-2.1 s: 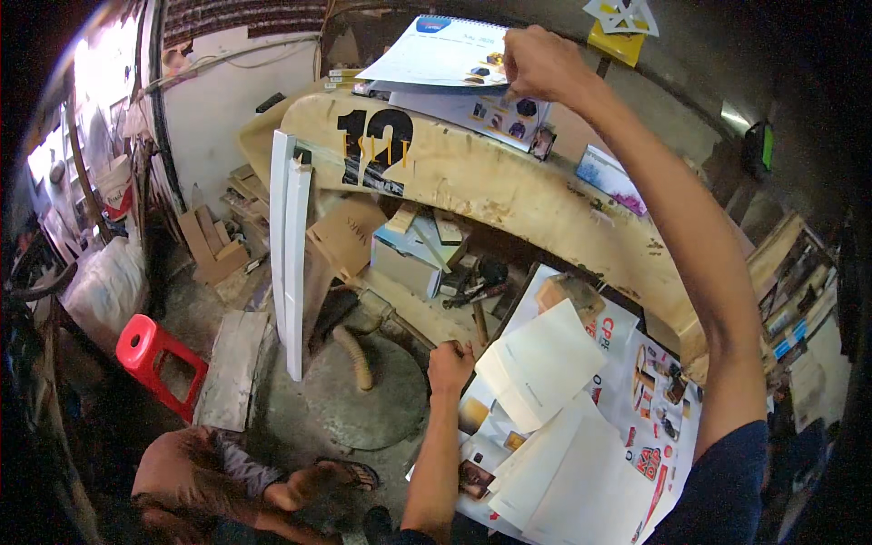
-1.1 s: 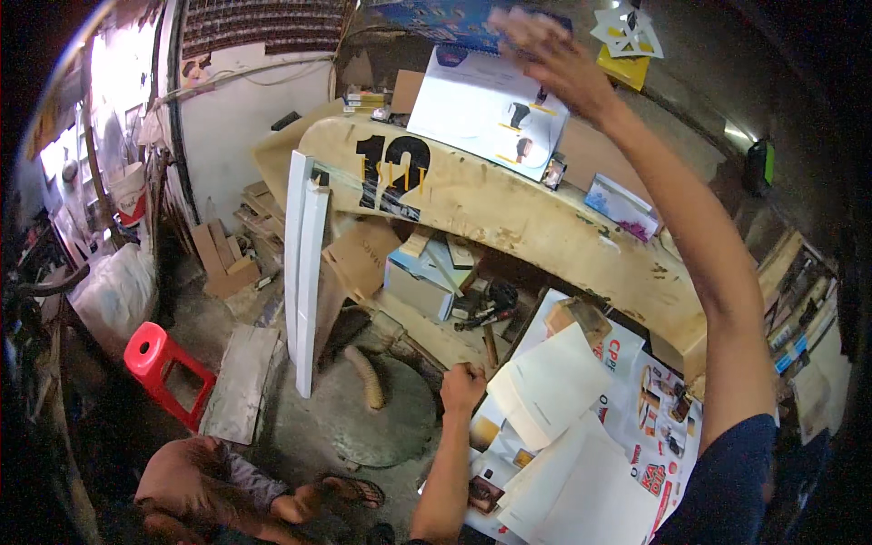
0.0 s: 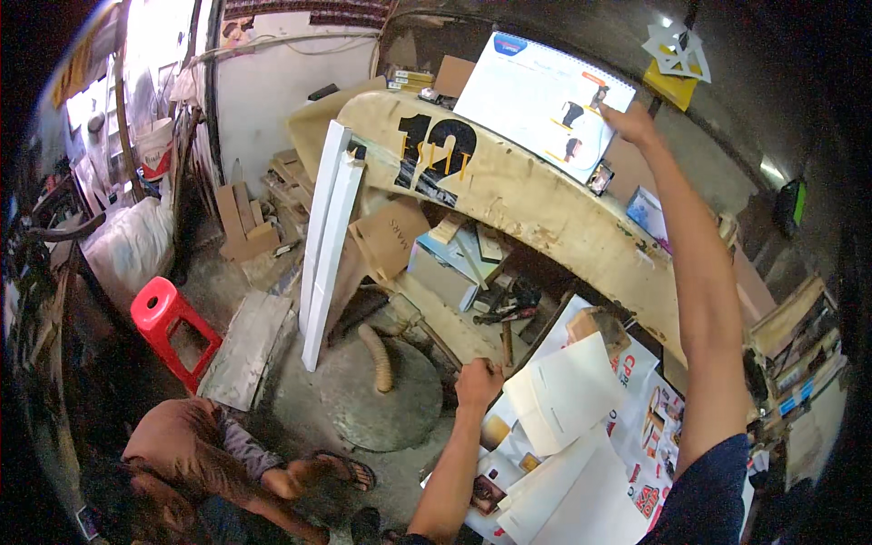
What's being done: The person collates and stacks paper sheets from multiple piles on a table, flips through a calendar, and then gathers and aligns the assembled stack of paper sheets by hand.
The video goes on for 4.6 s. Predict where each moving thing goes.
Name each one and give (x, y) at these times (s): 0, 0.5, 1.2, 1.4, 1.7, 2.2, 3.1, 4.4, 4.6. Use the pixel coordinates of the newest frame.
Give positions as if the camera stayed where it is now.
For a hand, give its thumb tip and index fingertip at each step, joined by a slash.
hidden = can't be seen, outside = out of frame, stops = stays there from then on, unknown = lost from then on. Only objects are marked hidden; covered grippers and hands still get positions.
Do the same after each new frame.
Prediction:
right hand: (595, 98)/(610, 110) (583, 101)/(591, 68) (527, 133)/(556, 102) (514, 132)/(549, 104) (512, 138)/(543, 112) (509, 153)/(540, 106) (516, 168)/(540, 103) (524, 151)/(521, 115) (518, 177)/(515, 138)

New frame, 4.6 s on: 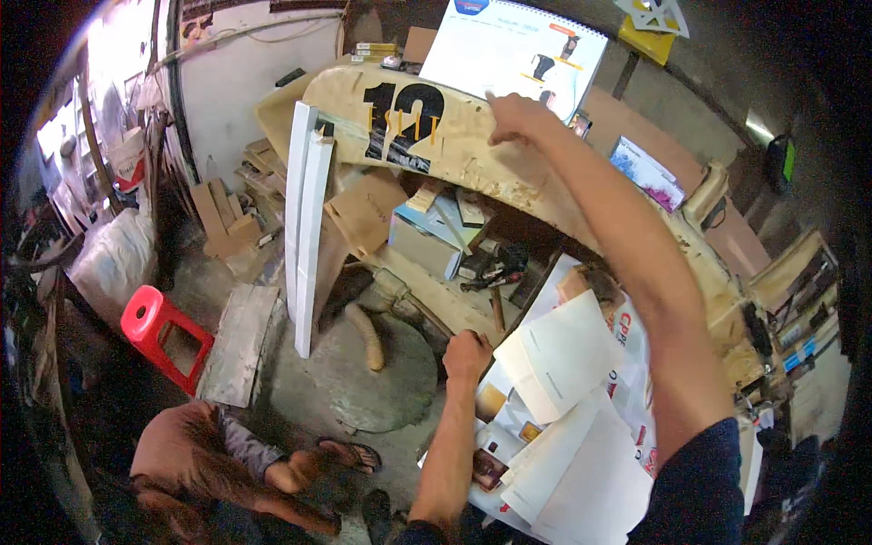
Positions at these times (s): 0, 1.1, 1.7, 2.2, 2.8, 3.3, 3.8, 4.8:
left hand: (485, 332)/(475, 341) (477, 334)/(463, 338) (454, 389)/(437, 376) (457, 385)/(438, 374) (464, 393)/(448, 382) (462, 393)/(446, 381) (460, 394)/(442, 383) (455, 392)/(429, 379)

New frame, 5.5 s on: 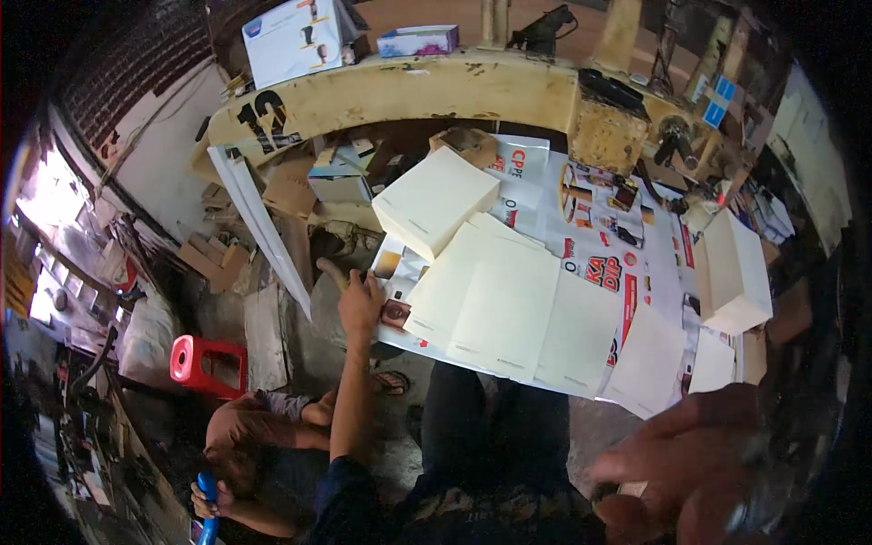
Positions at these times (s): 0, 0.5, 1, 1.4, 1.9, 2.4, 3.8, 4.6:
bundle of cream paper sheets: (713, 364) (713, 364) (713, 364) (716, 390) (712, 380) (698, 380) (691, 360) (602, 339)
left hand: (376, 268)/(364, 268) (356, 262)/(343, 256) (623, 366)/(634, 341) (650, 419)/(657, 390) (660, 395)/(661, 375) (666, 383)/(649, 357) (579, 386)/(583, 362) (546, 346)/(555, 304)
right hand: outside/(618, 475) (751, 373)/(770, 346) (721, 431)/(727, 432) (727, 411)/(732, 407) (735, 404)/(745, 403) (741, 409)/(745, 400) (676, 392)/(680, 384) (618, 355)/(620, 347)

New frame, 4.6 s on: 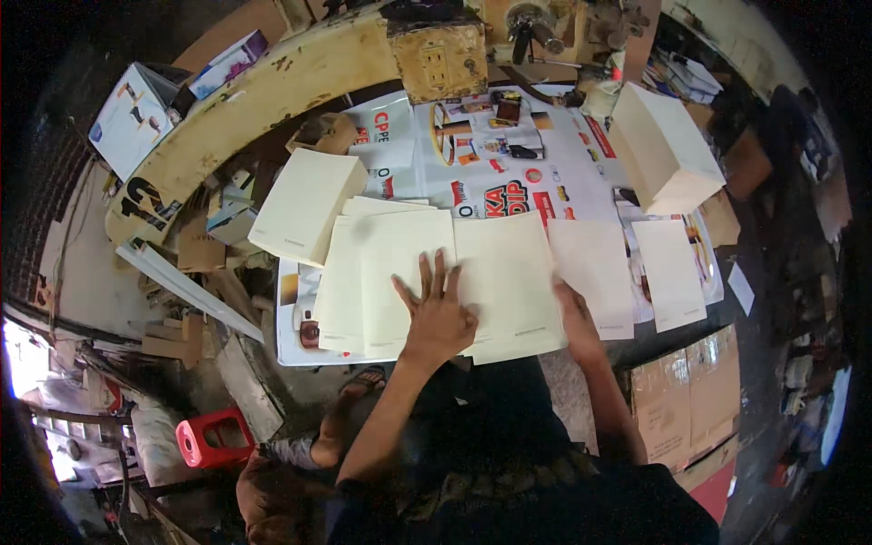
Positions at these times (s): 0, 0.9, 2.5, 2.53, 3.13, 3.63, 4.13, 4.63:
bundle of cream paper sheets: (507, 286) (650, 275) (676, 298) (675, 297) (619, 288) (603, 281) (569, 262) (487, 294)
thin pile of cream paper sheets: (594, 275) (594, 275) (594, 275) (594, 275) (594, 275) (464, 282) (457, 278) hidden
left hand: (465, 308)/(456, 263) (537, 256)/(538, 230) (629, 335)/(630, 296) (611, 336)/(615, 296) (519, 350)/(520, 307) (436, 313)/(432, 295) (389, 318)/(420, 293) (453, 313)/(441, 287)
right hand: (547, 286)/(551, 274) (686, 310)/(680, 294) (702, 307)/(698, 297) (703, 306)/(697, 296) (639, 295)/(634, 281) (626, 296)/(622, 283) (592, 269)/(597, 244) (524, 320)/(511, 292)

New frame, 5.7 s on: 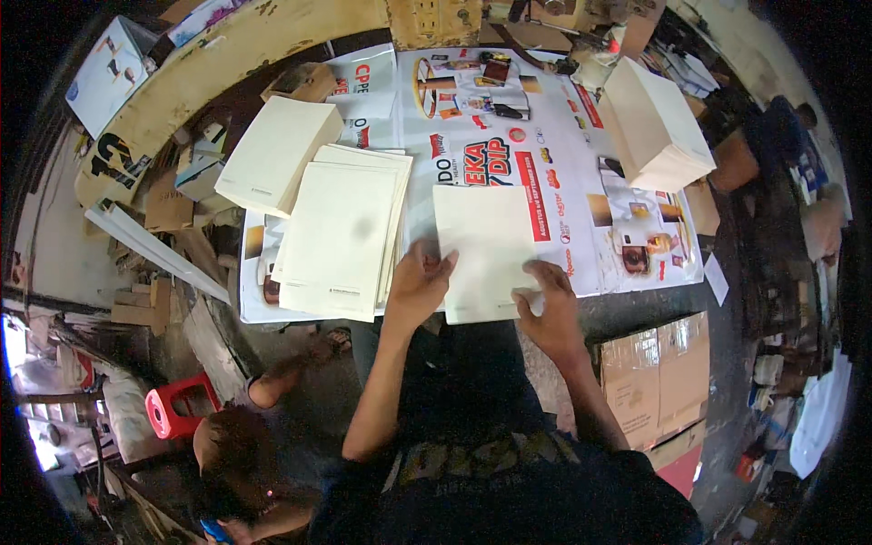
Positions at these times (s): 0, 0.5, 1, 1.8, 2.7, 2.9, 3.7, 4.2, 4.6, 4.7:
bundle of cream paper sheets: (485, 252) (506, 256) (505, 262) (507, 264) (490, 253) (487, 242) (543, 255) (631, 250) (564, 264) (543, 258)
left hand: (457, 254)/(437, 247) (496, 292)/(486, 285) (494, 298)/(485, 286) (488, 302)/(481, 289) (446, 259)/(447, 213) (437, 276)/(443, 226) (520, 321)/(513, 284) (491, 294)/(483, 297) (510, 291)/(508, 298) (519, 302)/(518, 302)
right hand: (524, 292)/(533, 262) (493, 317)/(499, 291) (498, 315)/(499, 296) (501, 317)/(502, 296) (528, 299)/(539, 305) (512, 290)/(524, 286) (601, 281)/(606, 275) (657, 286)/(657, 267) (595, 284)/(598, 267) (583, 281)/(581, 269)

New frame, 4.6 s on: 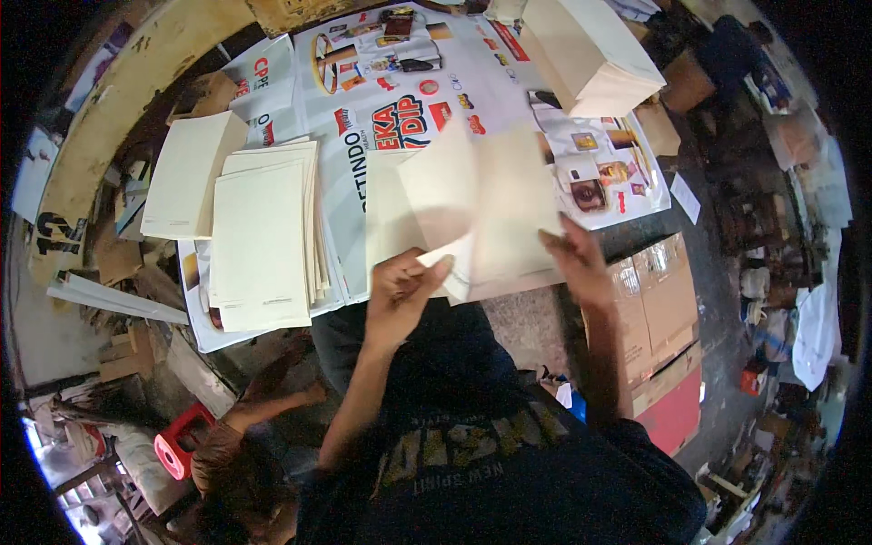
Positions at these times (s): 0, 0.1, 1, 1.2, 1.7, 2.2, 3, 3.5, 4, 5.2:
bundle of cream paper sheets: (507, 218) (483, 216) (473, 215) (464, 218) (574, 197) (442, 213) (596, 179) (449, 222) (589, 192) (391, 222)
left hand: (448, 261)/(449, 269) (462, 270)/(462, 270) (432, 263)/(430, 267) (470, 289)/(479, 273) (423, 248)/(416, 247) (429, 255)/(434, 231) (430, 264)/(421, 262) (467, 279)/(462, 255) (427, 269)/(420, 263) (352, 242)/(344, 234)
right hand: (548, 232)/(551, 212) (534, 231)/(531, 217) (521, 226)/(524, 205) (527, 208)/(507, 201) (614, 217)/(616, 204) (498, 223)/(494, 214) (647, 201)/(652, 182) (501, 213)/(492, 200) (619, 213)/(619, 187) (444, 263)/(444, 217)

